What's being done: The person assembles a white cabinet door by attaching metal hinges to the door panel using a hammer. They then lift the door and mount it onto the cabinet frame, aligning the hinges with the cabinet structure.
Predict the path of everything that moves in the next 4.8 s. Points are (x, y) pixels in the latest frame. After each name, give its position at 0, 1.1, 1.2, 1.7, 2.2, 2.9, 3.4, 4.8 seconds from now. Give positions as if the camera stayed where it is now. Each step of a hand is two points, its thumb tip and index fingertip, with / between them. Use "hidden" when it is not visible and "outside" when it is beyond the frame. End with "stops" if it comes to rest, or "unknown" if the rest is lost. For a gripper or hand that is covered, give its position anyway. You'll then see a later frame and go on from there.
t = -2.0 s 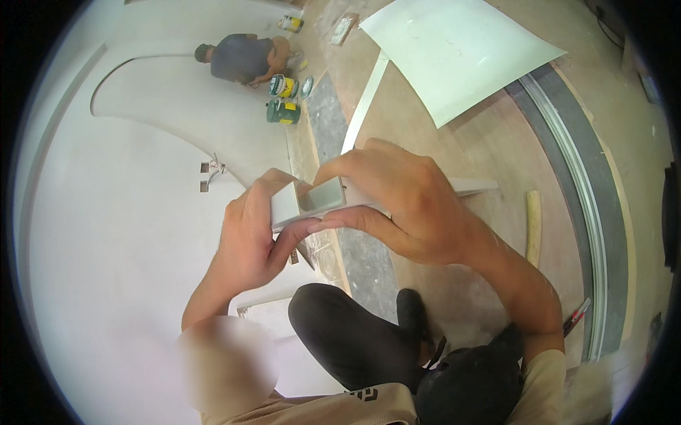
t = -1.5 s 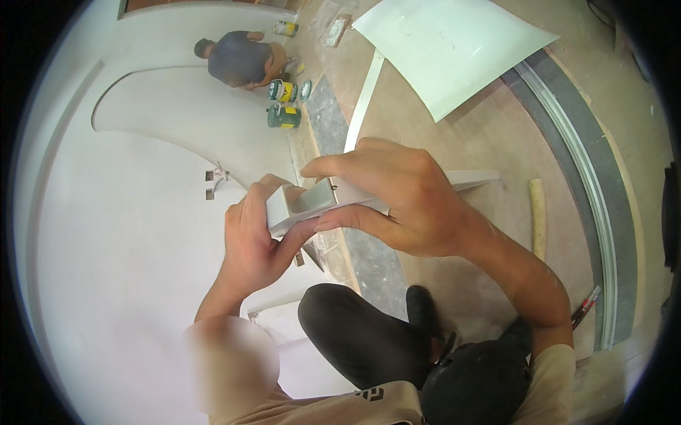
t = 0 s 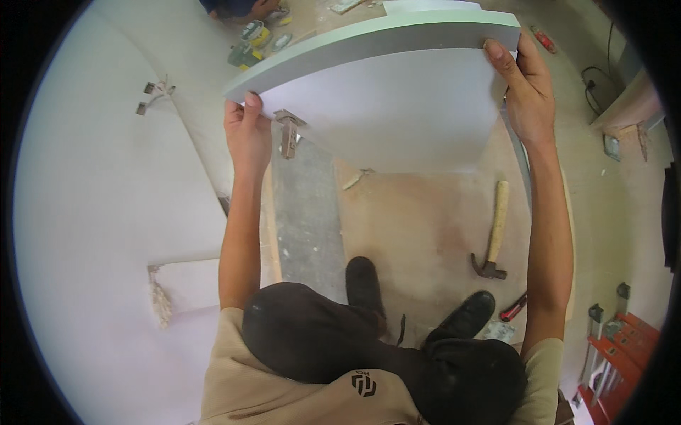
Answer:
white cabinet door with hinges: (388, 101) (381, 101) (380, 100) (367, 103) (373, 95) (368, 95) (368, 97) (435, 163)
left hand: (248, 95)/(250, 80) (257, 91)/(249, 77) (256, 90)/(250, 77) (265, 88)/(256, 76) (276, 72)/(265, 55) (274, 80)/(261, 63) (261, 87)/(253, 76) (337, 126)/(351, 93)
right hand: (494, 44)/(484, 25) (498, 50)/(504, 26) (501, 48)/(508, 24) (505, 47)/(515, 28) (524, 53)/(533, 30) (517, 50)/(527, 28) (500, 48)/(514, 26) (454, 175)/(496, 136)

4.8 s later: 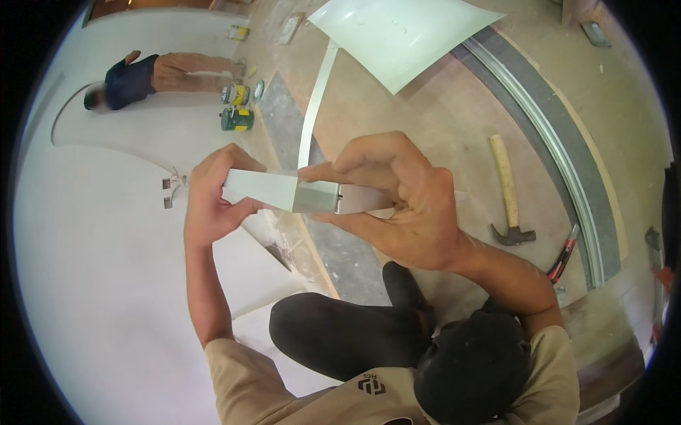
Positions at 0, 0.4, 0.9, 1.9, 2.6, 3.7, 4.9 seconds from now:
white cabinet door with hinges: (335, 198) (336, 186) (317, 165) (316, 172) (289, 203) (294, 207) (307, 177)
claw hammer with wooden handle: (509, 193) (509, 193) (509, 193) (516, 198) (485, 217) (504, 221) (572, 179)
left hand: (266, 197)/(256, 172) (265, 189)/(250, 164) (275, 164)/(252, 140) (281, 160)/(247, 133) (266, 173)/(241, 157) (268, 174)/(246, 156) (228, 155)/(229, 140)
right hand: (330, 214)/(340, 162) (326, 205)/(334, 156) (345, 177)/(336, 124) (504, 240)/(520, 204) (424, 377)/(558, 244) (469, 347)/(534, 281) (558, 202)/(562, 183)

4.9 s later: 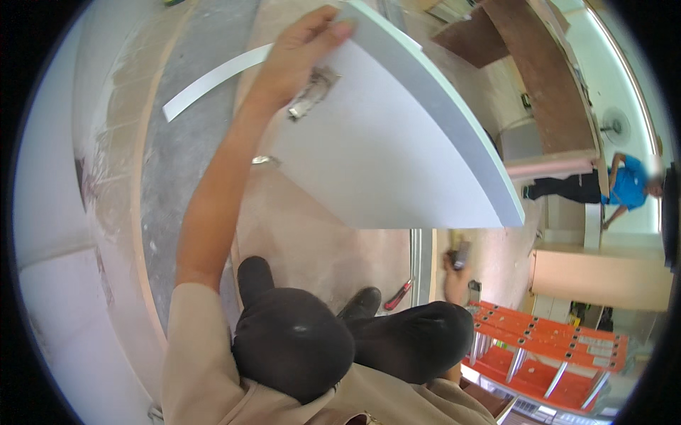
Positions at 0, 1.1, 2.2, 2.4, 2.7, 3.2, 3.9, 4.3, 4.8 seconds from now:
white cabinet door with hinges: (388, 149) (345, 131) hidden hidden hidden hidden hidden hidden hidden
claw hammer with wooden handle: (458, 250) (395, 224) stops
left hand: (333, 27)/(336, 17) (251, 53)/(259, 46) unknown
right hand: (445, 257)/(451, 249) (386, 225)/(390, 196) (654, 148)/(631, 119) unknown

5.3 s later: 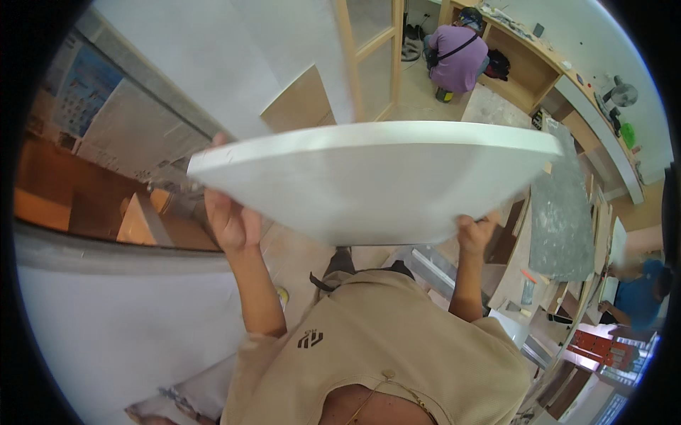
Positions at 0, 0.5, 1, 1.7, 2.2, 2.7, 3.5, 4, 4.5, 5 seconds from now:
white cabinet door with hinges: (367, 186) (489, 114) (501, 47) (479, 10) (484, 14) outside outside outside outside outside
left hand: (219, 190)/(214, 146) (377, 134)/(387, 109) (405, 52)/(411, 57) outside/(440, 3) outside outside outside outside outside outside
right hand: (457, 217)/(464, 203) (528, 201)/(534, 202) (532, 84)/(535, 91) (518, 43)/(520, 49) (525, 32)/(528, 34) (499, 1)/(499, 4) outside outside outside outside

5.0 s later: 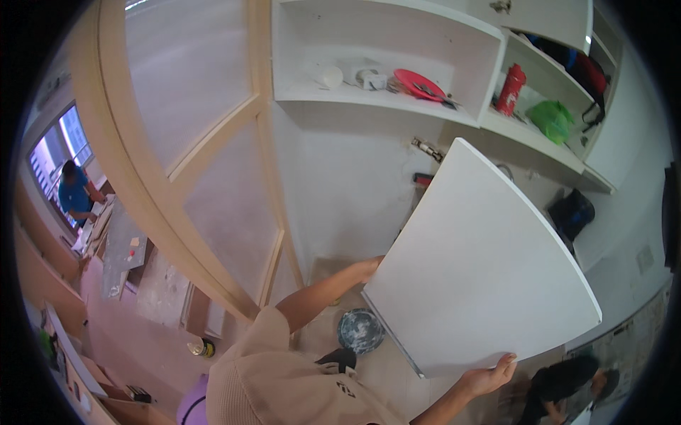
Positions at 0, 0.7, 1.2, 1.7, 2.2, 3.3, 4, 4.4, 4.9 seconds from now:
white cabinet door with hinges: (477, 266) (481, 165) (457, 146) (414, 141) (426, 98) outside outside outside outside
left hand: (402, 260)/(406, 264) (364, 146)/(368, 164) (373, 113)/(368, 119) (334, 122)/(344, 133) (344, 72)/(355, 83) (269, 53)/(193, 50) unknown
right hand: (516, 356)/(503, 350) (537, 281)/(529, 265) (505, 239)/(495, 233) (468, 175)/(452, 153) (389, 14)/(367, 12) outside outside unknown

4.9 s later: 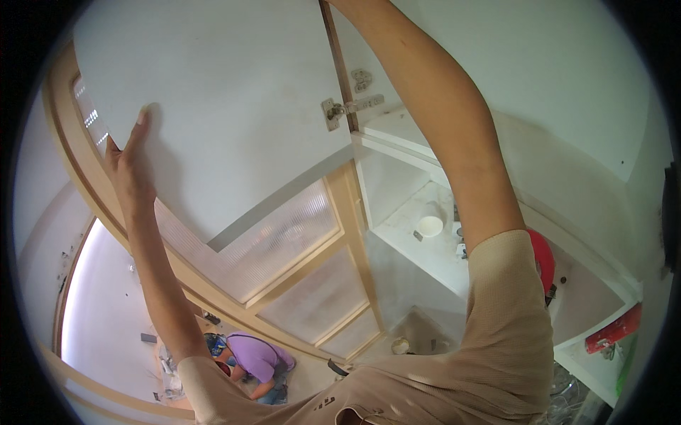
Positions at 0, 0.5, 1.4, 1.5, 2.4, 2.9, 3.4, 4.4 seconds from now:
white cabinet door with hinges: (223, 90) (226, 77) (239, 69) (239, 69) (246, 75) stops
left hand: (142, 117)/(136, 109) (154, 93)/(149, 88) (174, 77)/(164, 78) (174, 76)/(164, 78) (181, 74)/(172, 75) (188, 76)/(174, 76) stops

